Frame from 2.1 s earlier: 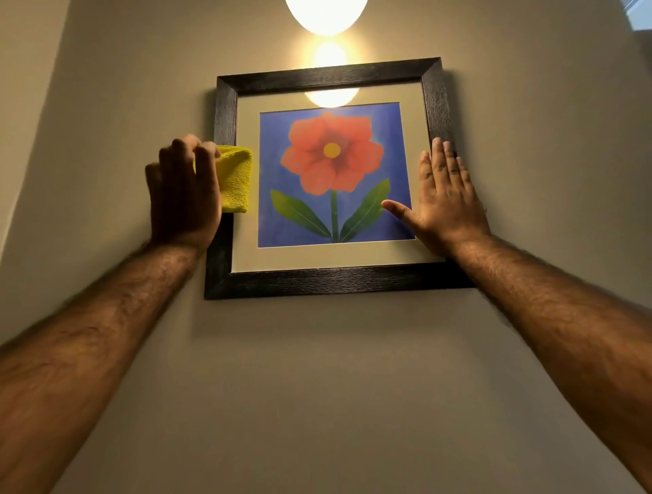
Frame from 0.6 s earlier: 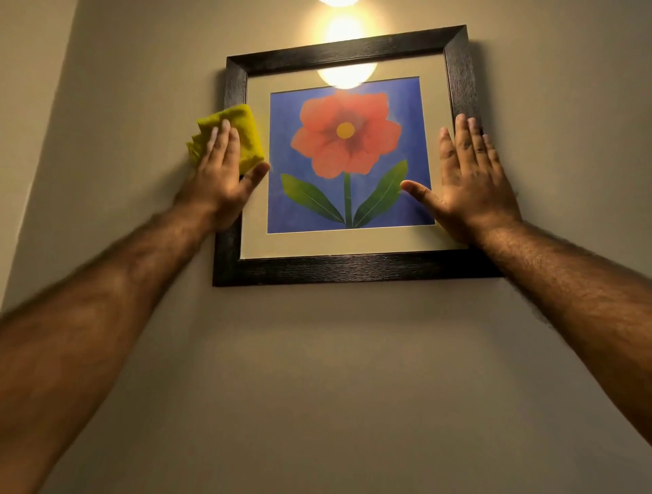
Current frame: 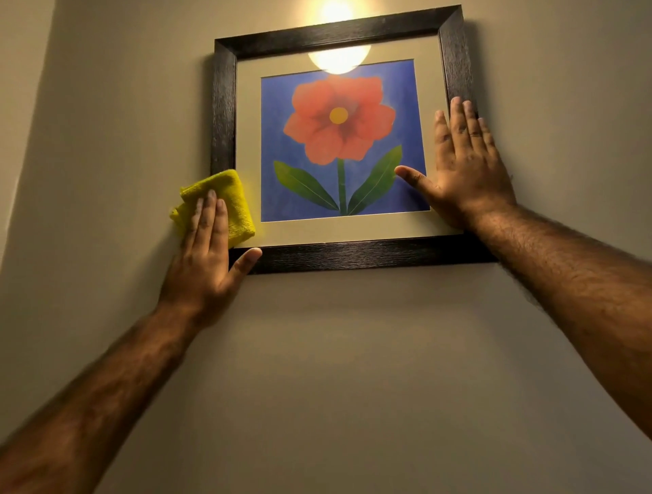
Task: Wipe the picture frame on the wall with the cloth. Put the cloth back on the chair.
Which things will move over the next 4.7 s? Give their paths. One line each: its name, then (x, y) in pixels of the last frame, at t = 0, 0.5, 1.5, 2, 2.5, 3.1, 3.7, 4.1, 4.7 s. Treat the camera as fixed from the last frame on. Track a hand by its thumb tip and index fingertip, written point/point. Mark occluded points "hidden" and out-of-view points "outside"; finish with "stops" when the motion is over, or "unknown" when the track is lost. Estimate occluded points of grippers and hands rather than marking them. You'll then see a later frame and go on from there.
folded yellow cloth: (214, 210) (218, 95) (214, 112) (211, 202) (215, 105) (218, 186) (215, 192) (209, 191) (39, 336)
left hand: (256, 247)/(221, 198) (256, 118)/(219, 87) (255, 135)/(218, 103) (251, 243)/(217, 193) (259, 129)/(219, 97) (228, 193)/(218, 176) (218, 183)/(200, 176) (207, 178)/(191, 173) (4, 331)/(15, 332)
right hand: (402, 165)/(450, 108) (402, 167)/(449, 108) (403, 166)/(447, 108) (402, 165)/(449, 109) (403, 166)/(450, 109) (402, 166)/(447, 110) (404, 164)/(444, 110) (357, 189)/(386, 129) (44, 336)/(82, 326)

